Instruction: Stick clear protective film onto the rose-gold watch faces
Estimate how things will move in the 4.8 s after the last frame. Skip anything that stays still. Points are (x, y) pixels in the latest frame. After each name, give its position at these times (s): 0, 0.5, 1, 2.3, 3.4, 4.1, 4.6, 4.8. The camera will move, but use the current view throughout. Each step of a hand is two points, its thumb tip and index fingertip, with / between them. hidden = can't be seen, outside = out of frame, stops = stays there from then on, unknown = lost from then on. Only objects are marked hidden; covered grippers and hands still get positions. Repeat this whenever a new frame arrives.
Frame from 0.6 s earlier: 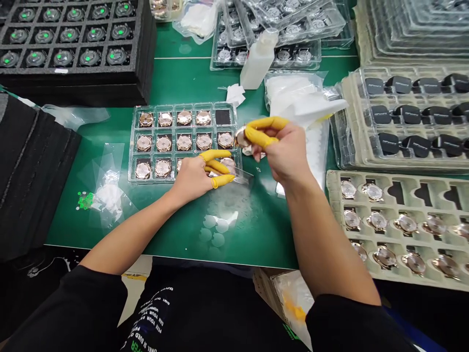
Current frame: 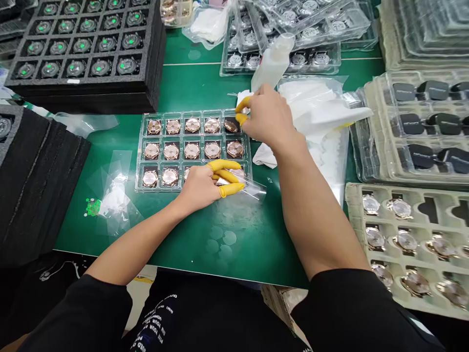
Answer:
rose-gold watch case: (212, 125) (211, 125) (234, 135) (237, 179) (234, 180) (236, 178) (240, 183) (241, 183)
clear sheet of round protective films: (231, 217) (230, 217) (229, 218) (230, 225) (227, 225) (229, 223) (239, 226) (240, 228)
right hand: (229, 117)/(233, 114) (210, 125)/(216, 120) (216, 132)/(231, 115) (267, 155)/(269, 146) (241, 180)/(241, 178) (237, 178)/(238, 177) (256, 179)/(255, 163) (255, 179)/(253, 170)

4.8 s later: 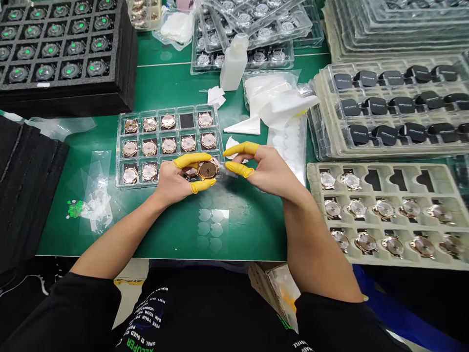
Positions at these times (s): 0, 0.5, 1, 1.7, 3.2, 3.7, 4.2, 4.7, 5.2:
rose-gold watch case: (207, 169) (207, 165) (207, 167) (208, 167) (209, 167) (208, 167) (208, 168) (210, 169) (188, 123)
clear sheet of round protective films: (215, 212) (216, 209) (214, 214) (213, 214) (213, 212) (194, 216) (194, 218) (193, 219) (200, 211)
right hand: (225, 167)/(223, 159) (231, 156)/(232, 159) (209, 169)/(212, 168) (211, 168)/(212, 167) (224, 149)/(230, 139) (203, 165)/(208, 170) (207, 177)/(207, 169) (205, 174)/(211, 171) (189, 124)/(188, 117)

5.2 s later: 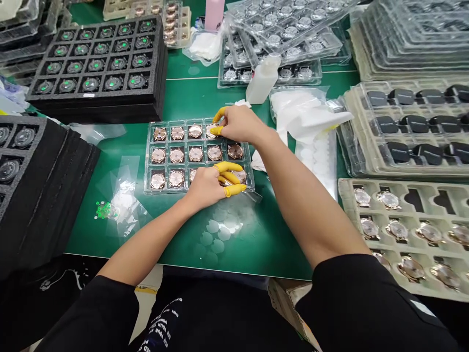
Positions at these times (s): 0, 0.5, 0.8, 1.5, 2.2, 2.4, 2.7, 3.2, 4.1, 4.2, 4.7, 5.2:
rose-gold watch case: (195, 131) (194, 130) (235, 138) (239, 177) (233, 173) (230, 174) (230, 174) (233, 174) (243, 184) (245, 186) (247, 186) (238, 176)
clear sheet of round protective films: (226, 220) (225, 220) (225, 218) (227, 221) (223, 220) (225, 221) (226, 221) (228, 222) (238, 221) (239, 221) (250, 222) (253, 201)
left hand: (243, 188)/(242, 172) (242, 189)/(242, 175) (243, 186)/(239, 163) (240, 193)/(239, 167) (239, 189)/(236, 165) (240, 190)/(238, 166) (242, 189)/(238, 166) (242, 189)/(240, 165) (238, 189)/(246, 172) (240, 190)/(248, 175) (242, 193)/(251, 178) (246, 192)/(239, 166)
right hand: (215, 132)/(214, 125) (193, 133)/(193, 125) (223, 139)/(227, 131) (244, 175)/(241, 155) (239, 174)/(234, 172) (239, 174)/(235, 173) (239, 174)/(235, 173) (238, 173)/(235, 173) (248, 176)/(243, 168) (250, 177)/(245, 170) (261, 165)/(260, 166) (261, 158)/(263, 159)

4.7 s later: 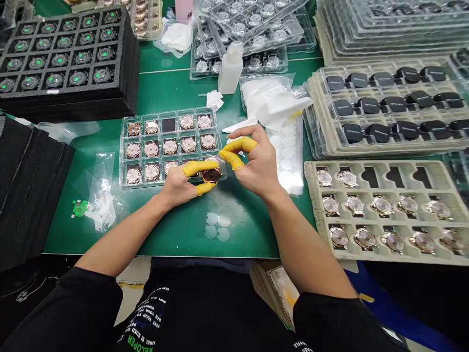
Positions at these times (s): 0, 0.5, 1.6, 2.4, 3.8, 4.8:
rose-gold watch case: (212, 175) (206, 166) stops
clear sheet of round protective films: (219, 208) (223, 189) (219, 208) (219, 202) (211, 213) (212, 210)
left hand: (212, 182)/(217, 167) (215, 181)/(209, 157) stops
right hand: (225, 154)/(224, 155) (222, 147)/(226, 148) (209, 164)/(212, 163) (247, 136)/(242, 137) (208, 180)/(210, 167) (209, 180)/(211, 166)

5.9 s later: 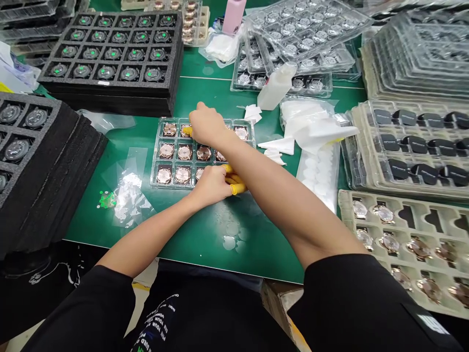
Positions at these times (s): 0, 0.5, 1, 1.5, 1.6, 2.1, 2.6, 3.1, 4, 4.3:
rose-gold watch case: (187, 130) (222, 121) (250, 177) (250, 176) (250, 175) (247, 175) (249, 174) (250, 174) (250, 177) (247, 173)
clear sheet of round protective films: (234, 215) (243, 212) (234, 220) (244, 214) (244, 214) (243, 217) (246, 216) (250, 214) (248, 216) (244, 213)
small crumpled white wipe: (274, 156) (274, 156) (274, 156) (273, 159) (273, 157) hidden hidden hidden (292, 164) (292, 164)
left hand: (240, 190)/(242, 184) (249, 187)/(248, 175) (250, 193)/(246, 169) (248, 191)/(244, 167) (248, 191)/(243, 166) (246, 190)/(244, 166) (246, 192)/(245, 167) (249, 190)/(244, 166) (248, 191)/(246, 166) (247, 188)/(243, 164)
right hand: (187, 132)/(189, 126) (212, 121)/(219, 114) (242, 177)/(251, 162) (270, 154)/(271, 149) (267, 156)/(266, 153) (245, 172)/(243, 170) (250, 173)/(248, 171) (255, 164)/(252, 164) (265, 177)/(266, 178) (284, 173)/(277, 175)

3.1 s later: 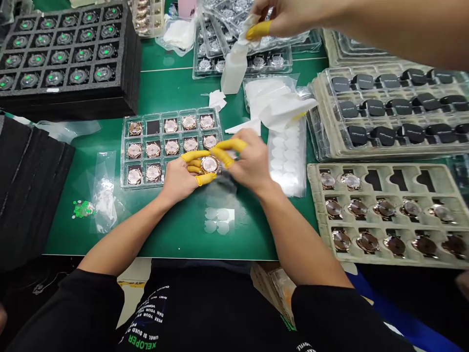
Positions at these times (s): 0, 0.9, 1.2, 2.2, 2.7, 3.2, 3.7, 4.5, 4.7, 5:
right hand: (216, 154)/(217, 154) (228, 165)/(232, 166) (232, 160)/(234, 162) (212, 163)/(214, 164) (214, 164)/(215, 164) (212, 162)/(215, 164) (212, 163)/(215, 164) (210, 163)/(215, 164) (229, 145)/(229, 144) (247, 138)/(251, 131)

